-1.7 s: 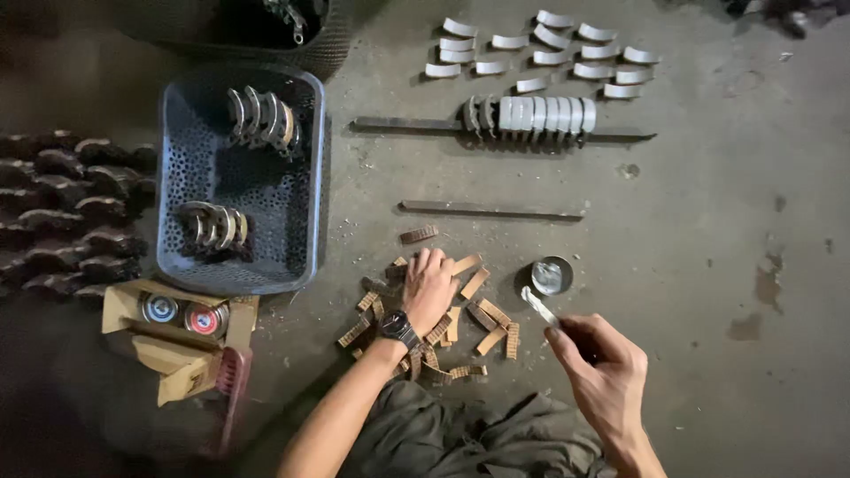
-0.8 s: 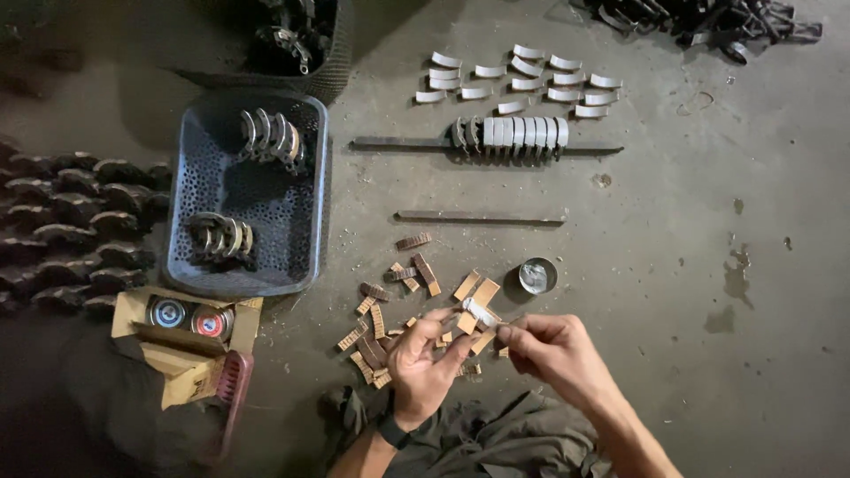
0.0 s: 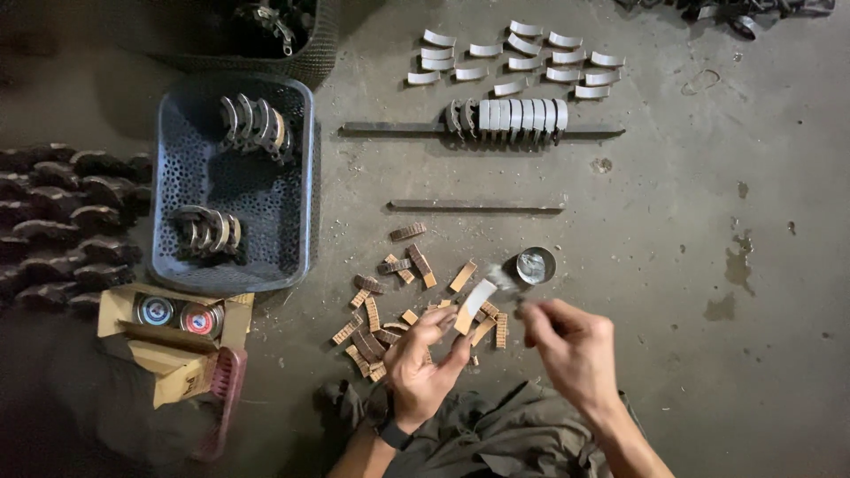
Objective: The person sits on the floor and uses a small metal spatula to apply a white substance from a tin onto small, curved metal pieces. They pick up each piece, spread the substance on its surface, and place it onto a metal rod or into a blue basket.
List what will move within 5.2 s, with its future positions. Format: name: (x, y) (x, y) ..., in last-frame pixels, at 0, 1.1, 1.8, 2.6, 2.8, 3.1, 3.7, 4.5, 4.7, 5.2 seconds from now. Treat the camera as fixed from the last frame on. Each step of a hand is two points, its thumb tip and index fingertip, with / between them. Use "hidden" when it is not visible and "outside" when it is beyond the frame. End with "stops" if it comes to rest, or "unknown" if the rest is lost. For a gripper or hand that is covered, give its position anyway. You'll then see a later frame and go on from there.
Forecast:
small metal spatula: (518, 296) (518, 292) (508, 314) (545, 306) (519, 332) (524, 353) (573, 307) (562, 300) (563, 304) (566, 313)
small round tin of white paste: (534, 264) (534, 264) (534, 264) (534, 264) (534, 264) (534, 264) (534, 264) (525, 292) (530, 303) (534, 284)
curved tan brake lining piece: (474, 304) (474, 300) (465, 294) (443, 267) (412, 178) (458, 40) (482, 37) stops
left hand: (466, 336)/(444, 331) (462, 333)/(449, 315) (460, 323)/(441, 316) (425, 295)/(420, 287) (391, 206)/(385, 196) (440, 51)/(434, 43) (473, 145)/(473, 142) (506, 312)/(520, 262) (511, 319)/(533, 280) (539, 311)/(515, 249)
right hand: (531, 313)/(524, 312) (524, 310)/(522, 301) (522, 327)/(518, 319) (554, 315)/(544, 330) (528, 340)/(520, 351) (531, 354)/(526, 362) (579, 321)/(580, 309) (583, 323)/(579, 311) (570, 334)/(564, 321) (578, 321)/(570, 332)

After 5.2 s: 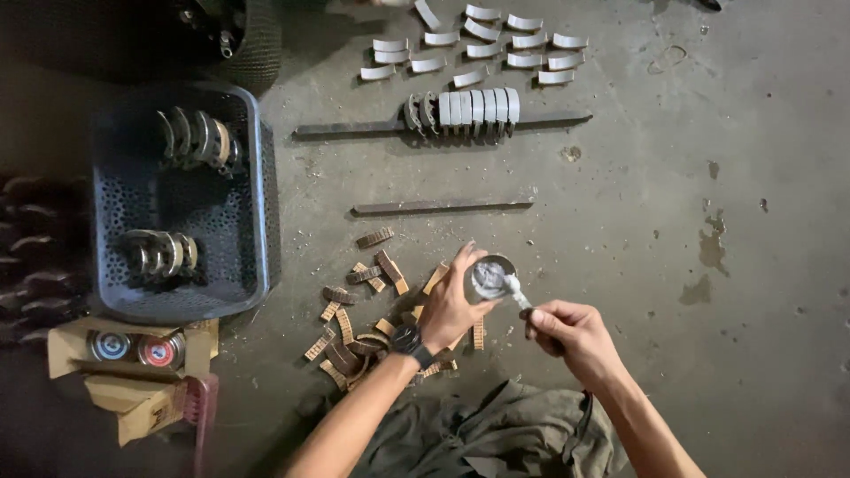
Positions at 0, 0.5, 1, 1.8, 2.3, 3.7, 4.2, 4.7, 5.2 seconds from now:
small metal spatula: (523, 304) (515, 283) (519, 292) (520, 325) (495, 317) (483, 330) (476, 329) (505, 309) (472, 302)
curved tan brake lining piece: (447, 334) (447, 334) (448, 336) (422, 347) (449, 370) (426, 344) (430, 349) (435, 367) (451, 363)
left hand: (499, 303)/(469, 242) (389, 289)/(374, 270) (439, 347)/(433, 341) (420, 369)/(398, 358) (440, 394)/(424, 383) (435, 364)/(406, 365) (442, 368)/(414, 369) (421, 349)/(426, 325) (456, 386)/(427, 344)
right hand: (536, 311)/(529, 323) (517, 290)/(524, 289) (517, 301)/(533, 285) (527, 344)/(508, 346) (483, 340)/(483, 341) (496, 344)/(490, 347) (485, 344)/(486, 334) (510, 335)/(504, 318) (479, 325)/(474, 314)

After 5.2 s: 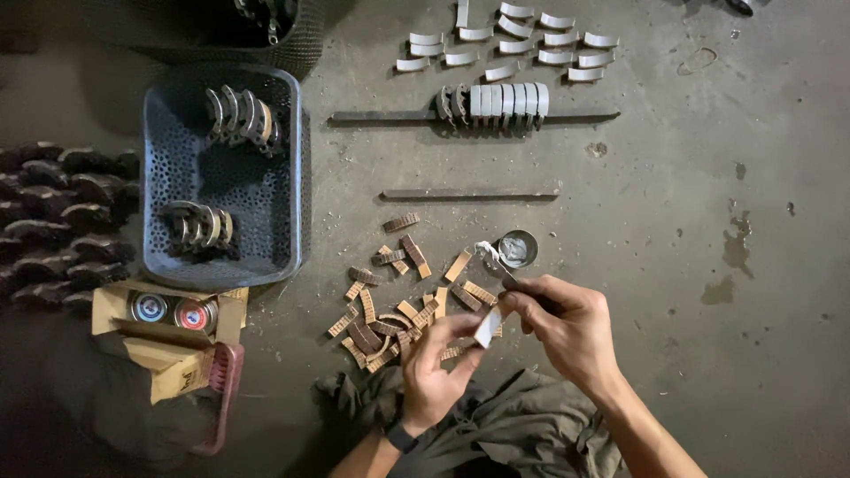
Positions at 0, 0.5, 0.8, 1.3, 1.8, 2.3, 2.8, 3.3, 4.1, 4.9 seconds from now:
small metal spatula: (507, 276) (490, 323) (507, 318) (533, 279) (539, 303) (543, 322) (541, 284) (526, 302) (483, 311) (522, 279)
curved tan brake lining piece: (489, 325) (474, 303) (467, 298) (474, 305) (404, 171) (418, 37) (434, 21) stops
curved tan brake lining piece: (422, 267) (422, 267) (422, 267) (422, 267) (422, 267) (422, 267) (422, 267) (415, 263) (463, 292) (468, 306)
left hand: (487, 355)/(462, 312) (470, 334)/(448, 329) (463, 328)/(440, 329) (468, 335)/(448, 329) (391, 189)/(387, 182) (398, 32)/(396, 23) (425, 235)/(402, 242) (422, 279)/(407, 275) (460, 325)/(437, 317) (466, 330)/(442, 323)
right hand: (514, 298)/(509, 288) (502, 332)/(498, 353) (521, 333)/(517, 329) (547, 297)/(538, 293) (544, 315)/(548, 310) (549, 330)/(551, 325) (541, 291)/(548, 280) (528, 313)/(535, 303) (492, 321)/(485, 338) (532, 293)/(533, 297)

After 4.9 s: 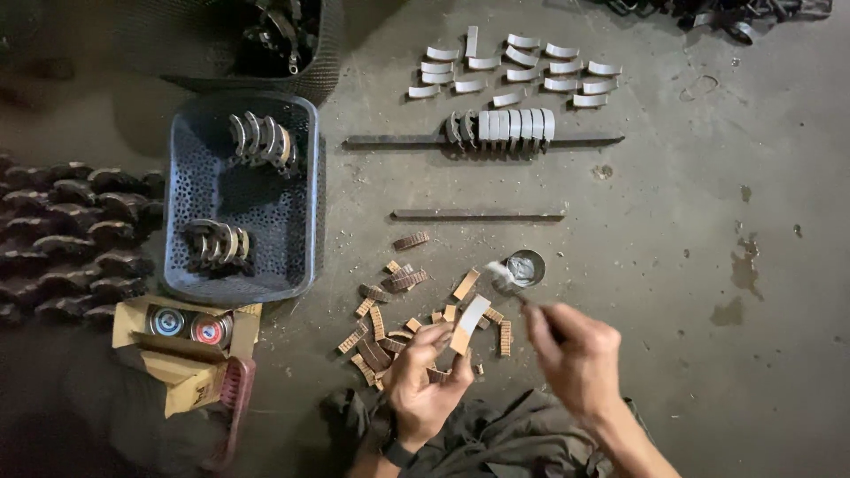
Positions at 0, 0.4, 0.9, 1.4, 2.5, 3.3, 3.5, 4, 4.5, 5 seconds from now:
small metal spatula: (522, 297) (484, 314) (504, 290) (486, 329) (537, 321) (544, 302) (546, 297) (530, 312) (531, 318) (498, 328)
curved tan brake lining piece: (469, 324) (466, 357) (483, 326) (464, 310) (438, 273) (441, 42) stops
curved tan brake lining piece: (465, 284) (465, 284) (465, 284) (465, 284) (465, 284) (465, 284) (465, 284) (464, 296) (449, 290) (468, 317)
left hand: (468, 346)/(445, 340) (454, 331)/(471, 310) (469, 352)/(461, 330) (464, 346)/(443, 336) (423, 296)/(417, 286) (410, 55)/(406, 42) (422, 145)/(416, 133) (455, 315)/(447, 302) (441, 313)/(432, 300) (469, 349)/(440, 349)
right hand: (531, 312)/(533, 315) (497, 333)/(490, 313) (509, 310)/(505, 302) (497, 338)/(491, 356) (549, 338)/(542, 337) unknown

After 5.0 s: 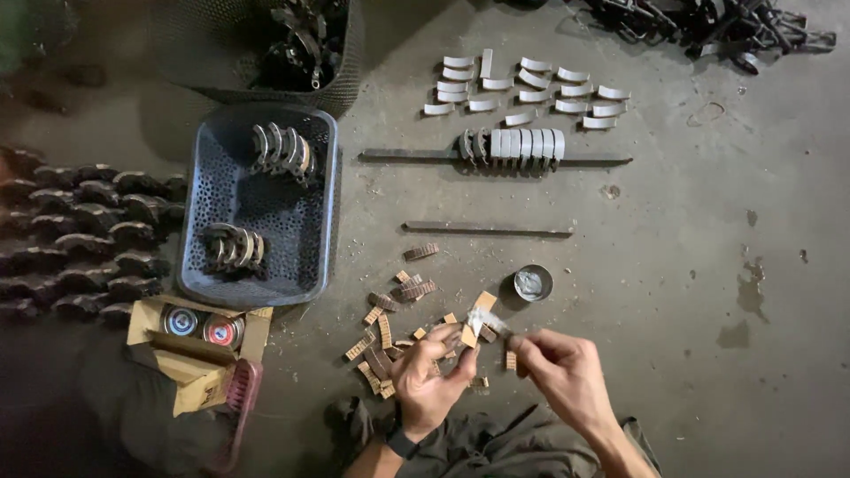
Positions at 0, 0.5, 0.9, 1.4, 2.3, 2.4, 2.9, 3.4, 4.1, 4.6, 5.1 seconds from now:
small metal spatula: (505, 332) (510, 325) (568, 298) (516, 295) (498, 335) (508, 325) (515, 326) (507, 327) (544, 350) (550, 307) (529, 330)
curved tan brake lining piece: (477, 319) (482, 323) (479, 334) (495, 337) (476, 317) (470, 315) (480, 321) (475, 308) (413, 93) stops
left hand: (477, 350)/(450, 348) (481, 352)/(459, 346) (459, 339)/(457, 318) (485, 355)/(477, 316) (473, 350)/(452, 331) (469, 347)/(448, 329) (479, 353)/(457, 343) (461, 343)/(449, 326) (390, 102)/(386, 93) (422, 251)/(423, 247) (405, 342)/(414, 330)
right hand: (517, 342)/(516, 356) (519, 337)/(522, 333) (568, 315)/(560, 308) (518, 323)/(514, 313) (509, 345)/(509, 369) (521, 336)/(518, 351) (523, 336)/(525, 334) (520, 341)/(521, 326) (549, 357)/(547, 352) (552, 316)/(556, 301) (530, 338)/(536, 321)

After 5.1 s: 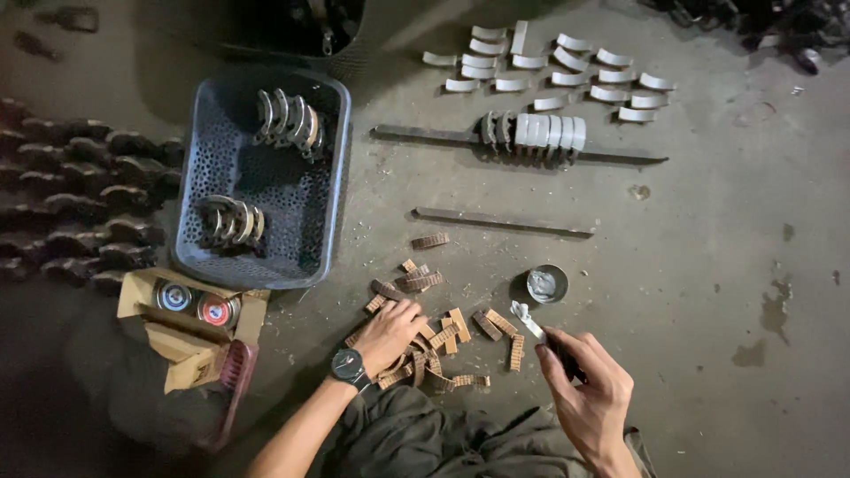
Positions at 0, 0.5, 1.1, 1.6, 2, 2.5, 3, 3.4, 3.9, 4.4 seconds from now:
small metal spatula: (543, 339) (547, 332) (523, 327) (531, 329) (552, 325) (532, 309) (501, 353) (522, 355) (566, 314) (478, 346)
curved tan brake lining piece: (422, 329) (465, 313) (479, 325) (488, 337) (485, 362) (508, 348) (493, 332) (484, 328) (482, 331) (562, 175)
left hand: (409, 330)/(420, 319) (445, 333)/(438, 311) (478, 354)/(459, 349) (486, 366)/(465, 362) (467, 348)/(481, 329) (493, 372)/(480, 343) (479, 361)/(459, 351) (476, 358)/(454, 354) (470, 362)/(453, 349) (541, 185)/(540, 171)
right hand: (543, 348)/(552, 330) (558, 345)/(540, 353) (536, 343)/(530, 349) (540, 345)/(539, 338) (559, 348)/(552, 331) (535, 332)/(531, 321) (514, 363)/(508, 379) (529, 368)/(530, 368) (570, 330)/(563, 325) (484, 361)/(490, 369)

